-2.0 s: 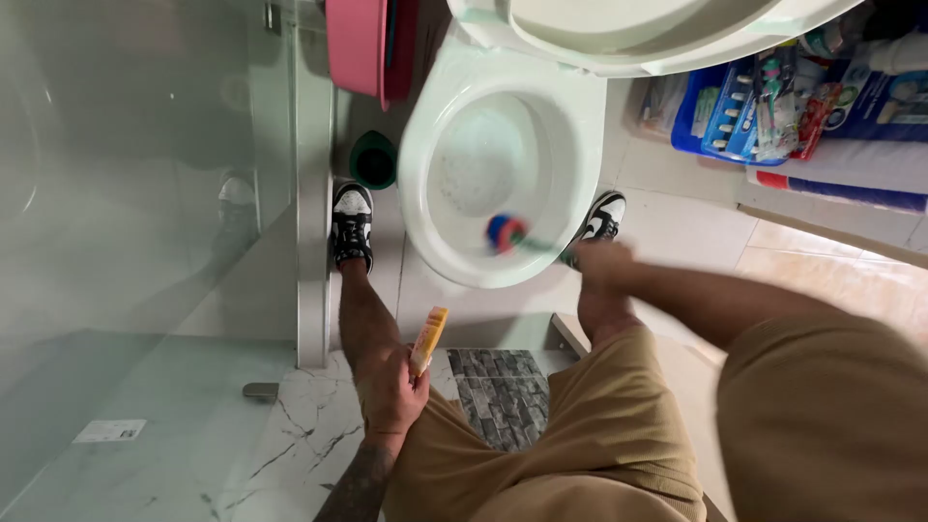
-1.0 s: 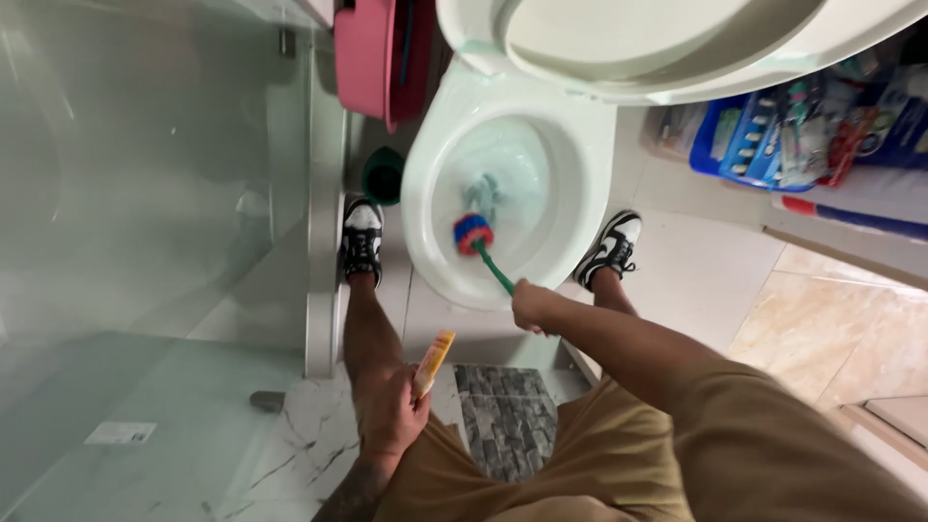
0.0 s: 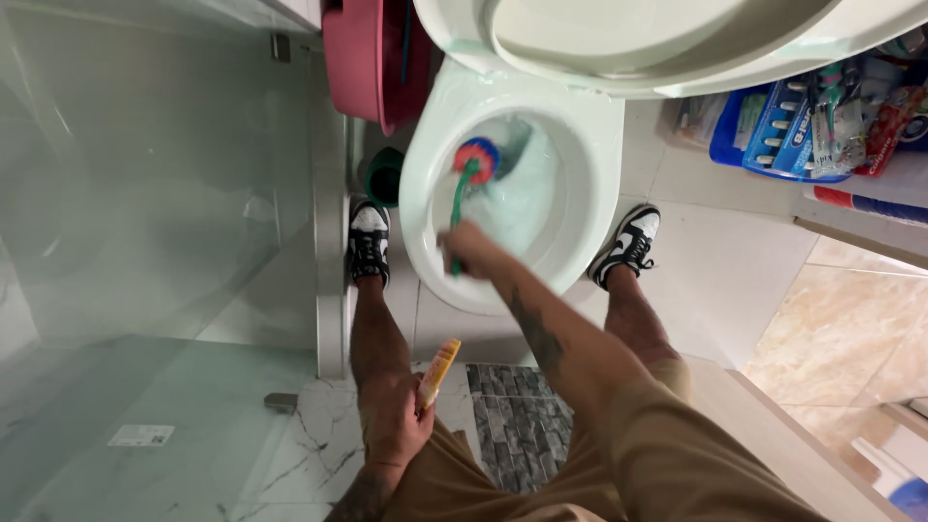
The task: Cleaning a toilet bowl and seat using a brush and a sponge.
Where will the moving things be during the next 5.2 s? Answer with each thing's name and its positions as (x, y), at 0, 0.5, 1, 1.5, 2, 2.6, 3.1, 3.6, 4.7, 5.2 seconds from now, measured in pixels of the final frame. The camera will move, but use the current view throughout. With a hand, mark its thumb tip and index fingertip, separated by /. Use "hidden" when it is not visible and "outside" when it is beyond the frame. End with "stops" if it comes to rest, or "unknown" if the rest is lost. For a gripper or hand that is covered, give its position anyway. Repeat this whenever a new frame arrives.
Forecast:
green-handled toilet brush: (460, 193) (500, 159) (510, 199) (532, 259) (545, 176) (513, 280) (505, 196) (513, 200) (510, 228) (473, 196)
yellow smiley-face sponge: (438, 374) (435, 371) (423, 368) (412, 360) (409, 358) (410, 363) (410, 363) (413, 361) (444, 97) (444, 97)
left hand: (433, 395)/(426, 380) (429, 393)/(423, 380) (418, 391)/(410, 379) (417, 376)/(400, 371) (411, 376)/(395, 372) (409, 383)/(393, 369) (409, 382)/(396, 373) (416, 378)/(399, 375) (515, 255)/(501, 261) (475, 219)/(470, 230)
right hand: (440, 253)/(445, 257) (495, 168)/(515, 175) (517, 222)/(517, 232) (565, 290)/(547, 269) (589, 226)/(570, 196) (532, 313)/(525, 295) (514, 195)/(510, 190) (524, 235)/(530, 226) (527, 273)/(520, 261) (625, 324)/(613, 316)

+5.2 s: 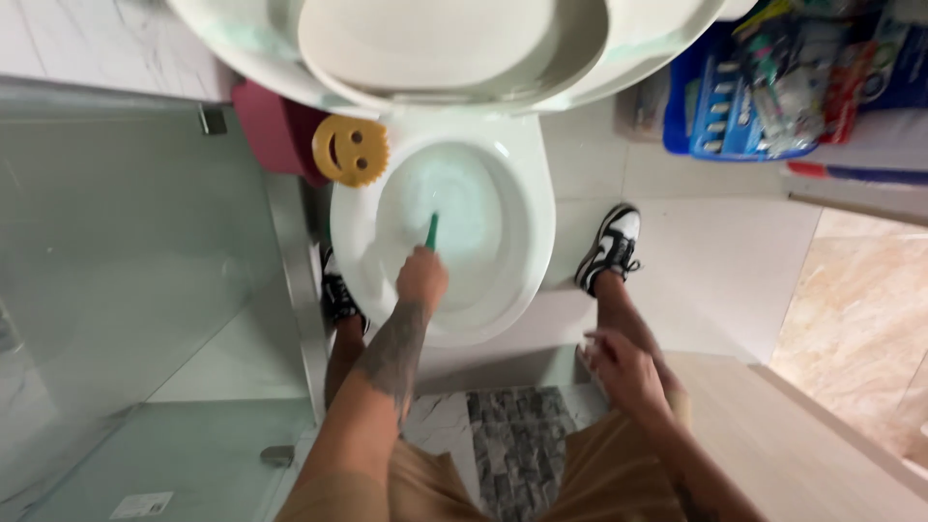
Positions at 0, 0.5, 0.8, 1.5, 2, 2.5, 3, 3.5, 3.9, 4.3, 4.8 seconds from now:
green-handled toilet brush: (434, 228) (455, 211) (435, 208) (450, 263) (464, 244) (461, 235) (466, 249) (450, 241) (442, 283) (462, 317) (465, 185)
left hand: (438, 250)/(435, 262) (451, 241)/(448, 251) (433, 229)/(429, 237) (450, 277)/(444, 291) (464, 256)/(477, 281) (405, 415)/(391, 421) (379, 455)/(360, 424) (373, 459)/(354, 423) (378, 454)/(358, 419) (382, 450)/(360, 417) (383, 446)/(360, 416)
right hand: (596, 346)/(586, 337) (545, 285)/(533, 280) (585, 313)/(582, 301) (602, 331)/(589, 325) (504, 282)/(495, 278) (479, 264)/(478, 263) (489, 282)/(492, 268) (458, 263)/(460, 241) (491, 307)/(488, 296) (506, 345)/(496, 325) (499, 224)/(497, 229)

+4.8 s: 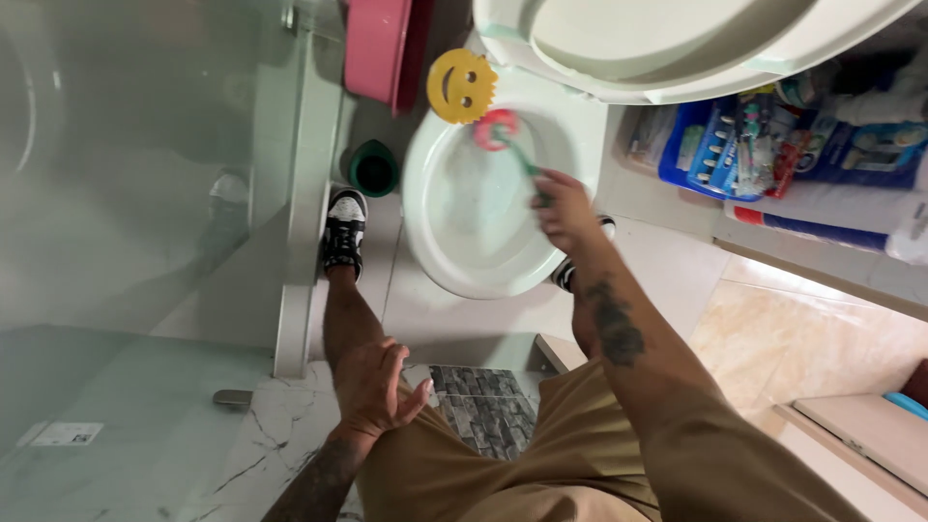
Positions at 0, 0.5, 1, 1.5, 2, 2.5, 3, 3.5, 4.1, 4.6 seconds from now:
green-handled toilet brush: (519, 157) (532, 164) (547, 218) (559, 165) (486, 216) (491, 235) (443, 213) (444, 208) (535, 213) (530, 218)
right hand: (544, 197)/(539, 202) (567, 199)/(548, 186) (574, 253)/(570, 242) (609, 223)/(592, 206) (500, 260)/(495, 240) (525, 285)/(504, 258) (449, 252)/(450, 220) (444, 262)/(449, 225) (570, 251)/(552, 232) (568, 258)/(551, 234)

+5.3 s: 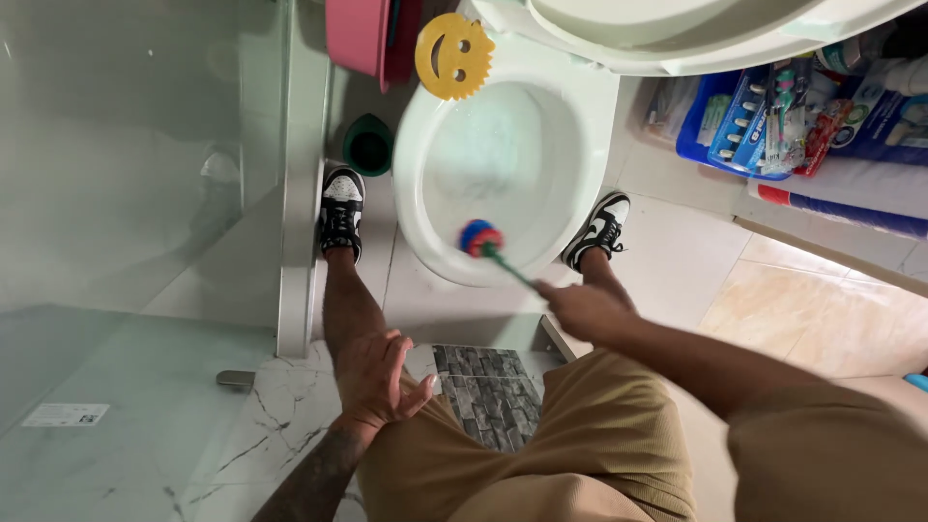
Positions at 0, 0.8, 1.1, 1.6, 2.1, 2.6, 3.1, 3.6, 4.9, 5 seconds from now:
green-handled toilet brush: (508, 265) (525, 140) (529, 134) (442, 222) (538, 138) (461, 229) (557, 217) (549, 123) (558, 152) (554, 145)
right hand: (540, 290)/(538, 281) (528, 160)/(518, 165) (520, 158)/(526, 162) (469, 286)/(473, 258) (537, 171)/(534, 168) (507, 269)/(504, 255) (605, 256)/(584, 238) (602, 163)/(582, 146) (606, 208)/(595, 184) (592, 188)/(594, 186)

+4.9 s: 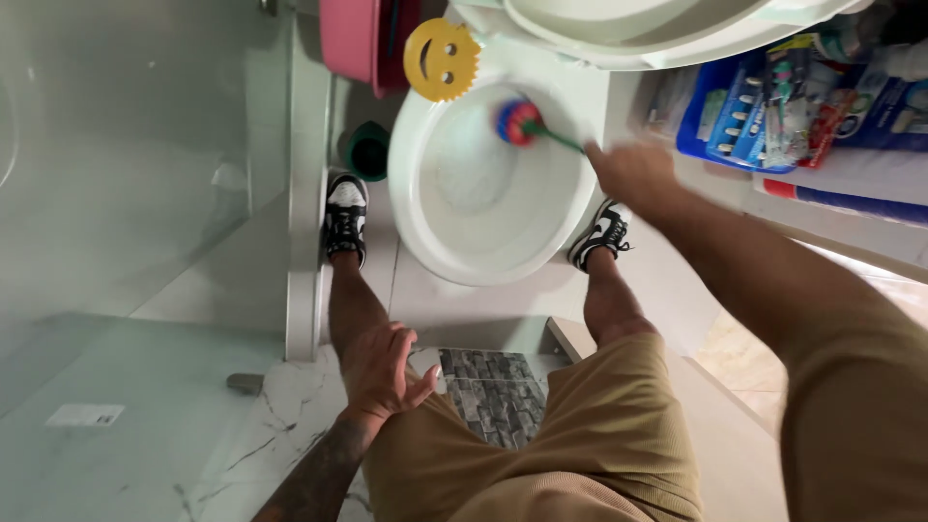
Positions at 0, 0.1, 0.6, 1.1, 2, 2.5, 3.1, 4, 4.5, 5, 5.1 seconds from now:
green-handled toilet brush: (552, 135) (548, 128) (513, 185) (524, 124) (445, 226) (437, 211) (535, 203) (484, 215) (494, 165) (489, 157) (495, 164)
left hand: (435, 363)/(412, 336) (436, 363)/(413, 336) (441, 363)/(418, 336) (440, 361)/(419, 331) (437, 358)/(414, 333) (437, 359)/(417, 334) (438, 357)/(416, 331) (439, 358)/(416, 330) (438, 348)/(416, 328) (493, 178)/(515, 184) (499, 169)/(511, 181)
right hand: (604, 190)/(593, 165) (589, 170)/(591, 168) (526, 220)/(527, 214) (545, 134)/(530, 138) (458, 276)/(456, 241) (447, 257)/(444, 230) (560, 226)/(542, 214) (520, 254)/(509, 232) (494, 175)/(487, 178) (503, 173)/(506, 175) (544, 175)/(536, 169)

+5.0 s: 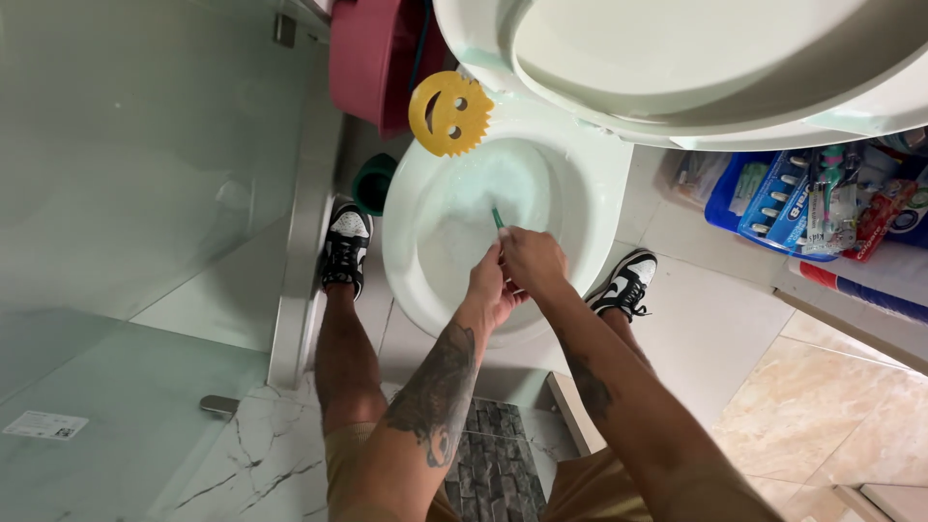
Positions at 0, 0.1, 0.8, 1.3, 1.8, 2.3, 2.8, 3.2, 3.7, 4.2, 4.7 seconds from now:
green-handled toilet brush: (499, 220) (505, 227) (472, 230) (449, 244) (456, 235) (460, 229) (478, 208) (439, 216) (499, 267) (500, 221) (497, 326)
left hand: (500, 243)/(523, 253) (509, 233)/(520, 247) (470, 239)/(467, 254) (435, 273)/(428, 270) (467, 256)/(458, 260) (473, 247)/(462, 265) (476, 217)/(472, 238) (451, 233)/(437, 246) (493, 286)/(504, 315) (446, 301)/(451, 322) (398, 360)/(409, 351)
right hand: (510, 241)/(514, 243) (552, 253)/(545, 243) (605, 383)/(593, 375) (603, 382)/(586, 376) (609, 377)/(588, 371) (609, 383)/(586, 377) (598, 373)/(577, 370) (592, 368)/(573, 364) (543, 330)/(540, 304) (528, 259)/(524, 238) (542, 369)/(526, 339)

